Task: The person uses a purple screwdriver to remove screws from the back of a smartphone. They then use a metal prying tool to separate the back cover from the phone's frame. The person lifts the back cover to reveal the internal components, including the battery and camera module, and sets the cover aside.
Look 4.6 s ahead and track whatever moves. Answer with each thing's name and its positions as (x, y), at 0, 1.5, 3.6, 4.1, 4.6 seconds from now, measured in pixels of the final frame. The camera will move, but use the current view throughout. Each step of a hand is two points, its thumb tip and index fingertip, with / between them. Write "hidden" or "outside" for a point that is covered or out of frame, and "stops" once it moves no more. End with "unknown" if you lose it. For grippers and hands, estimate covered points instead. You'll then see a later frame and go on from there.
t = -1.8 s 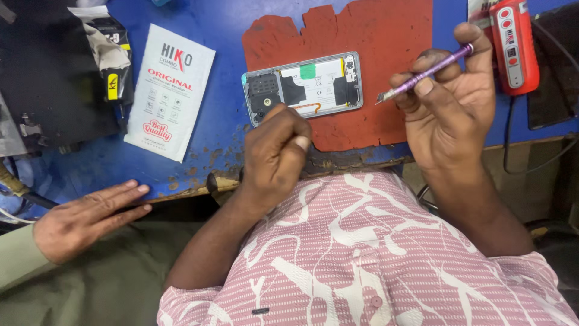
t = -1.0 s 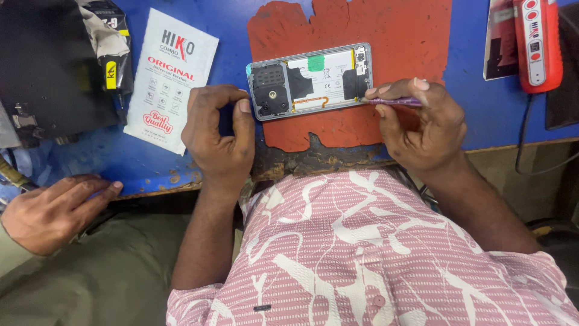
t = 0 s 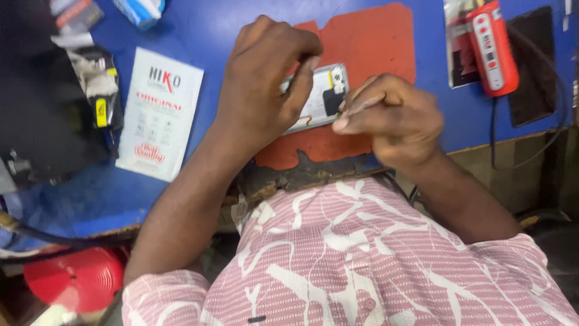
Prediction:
purple screwdriver: (344, 116) (361, 114) (347, 111) (354, 106) (361, 101)
left hand: (315, 59)/(315, 53) (330, 110)/(338, 99) unknown
right hand: (356, 111)/(342, 124) (362, 107)/(370, 104) (352, 113)/(345, 115) (359, 107)/(354, 112) (371, 93)/(370, 84)

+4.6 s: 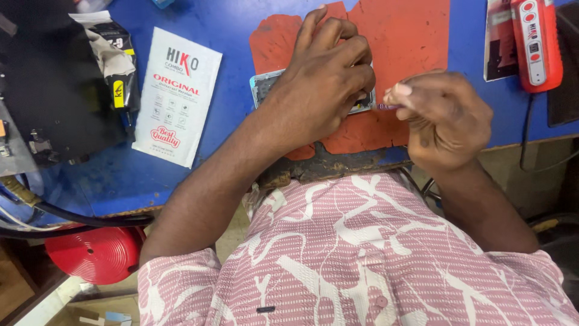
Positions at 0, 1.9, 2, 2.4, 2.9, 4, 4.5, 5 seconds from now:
purple screwdriver: (386, 106) hidden hidden (381, 84) (382, 82) (406, 71) (376, 72) (378, 65)
right hand: (398, 97)/(399, 90) (381, 82)/(365, 89) (366, 92)/(367, 87) (395, 80)/(391, 76) (386, 76)/(386, 71) (415, 59)/(428, 45) (383, 69)/(373, 70) (383, 60)/(379, 53)

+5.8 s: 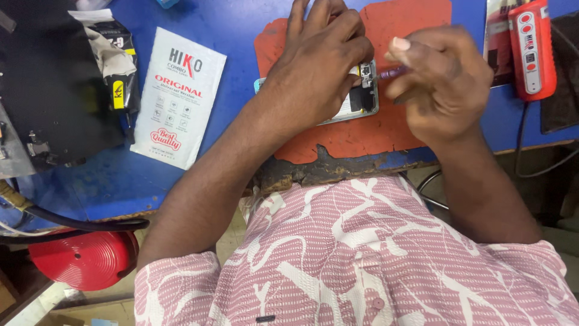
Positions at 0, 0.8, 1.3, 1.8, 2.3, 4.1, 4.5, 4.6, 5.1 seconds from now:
purple screwdriver: (393, 72) (412, 54) (392, 61) (392, 58) (393, 55) hidden hidden hidden (377, 57)
left hand: (353, 80)/(364, 60) (334, 23)/(336, 17) unknown
right hand: (414, 70)/(401, 49) (417, 41)/(438, 18) (393, 55)/(394, 45) (407, 50)/(389, 44) (407, 42)/(396, 37) (383, 50)/(374, 43) (388, 60)/(369, 50) (393, 55)/(371, 47) (384, 47)/(374, 40)

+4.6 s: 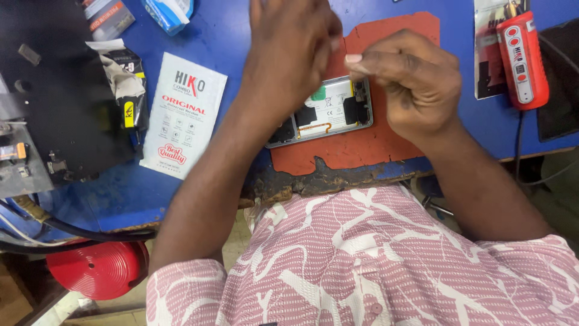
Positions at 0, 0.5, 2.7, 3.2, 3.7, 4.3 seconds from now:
purple screwdriver: hidden (363, 70) (399, 74) (451, 65) (366, 116) hidden
smartphone with exposed internals: (317, 110) (317, 110) (317, 110) (306, 114) (351, 99) (358, 93)
left hand: (326, 44)/(329, 37) (339, 80)/(341, 74) unknown
right hand: (379, 68)/(356, 62) (370, 60)/(358, 56) (398, 66)/(411, 46) (448, 59)/(477, 35) (370, 114)/(380, 95) (348, 121)/(351, 114)

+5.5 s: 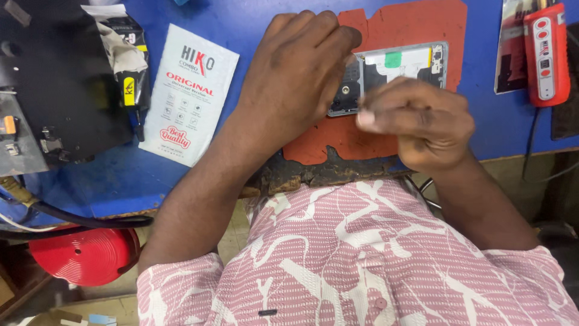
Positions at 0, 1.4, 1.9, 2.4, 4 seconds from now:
purple screwdriver: hidden (385, 71) hidden hidden (405, 45)
left hand: (341, 64)/(348, 50) (312, 28)/(318, 20) unknown
right hand: (383, 111)/(364, 123) (393, 54)/(393, 44) (369, 74)/(345, 73) (370, 73)/(348, 76) (417, 27)/(432, 15)

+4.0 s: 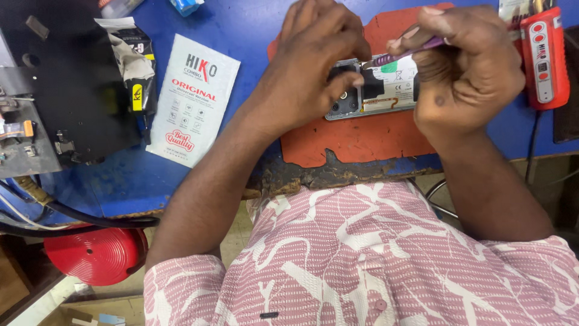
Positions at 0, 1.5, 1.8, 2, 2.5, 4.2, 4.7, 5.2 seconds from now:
purple screwdriver: (404, 52) (358, 51) (369, 47) (367, 48) (375, 53) (422, 24) (378, 50) (356, 52)
right hand: (416, 34)/(429, 23) (368, 39)/(356, 36) (378, 38)/(360, 31) (376, 45)/(358, 32) (396, 40)/(365, 37) (422, 13)/outside (377, 34)/(382, 21) (361, 39)/(357, 31)

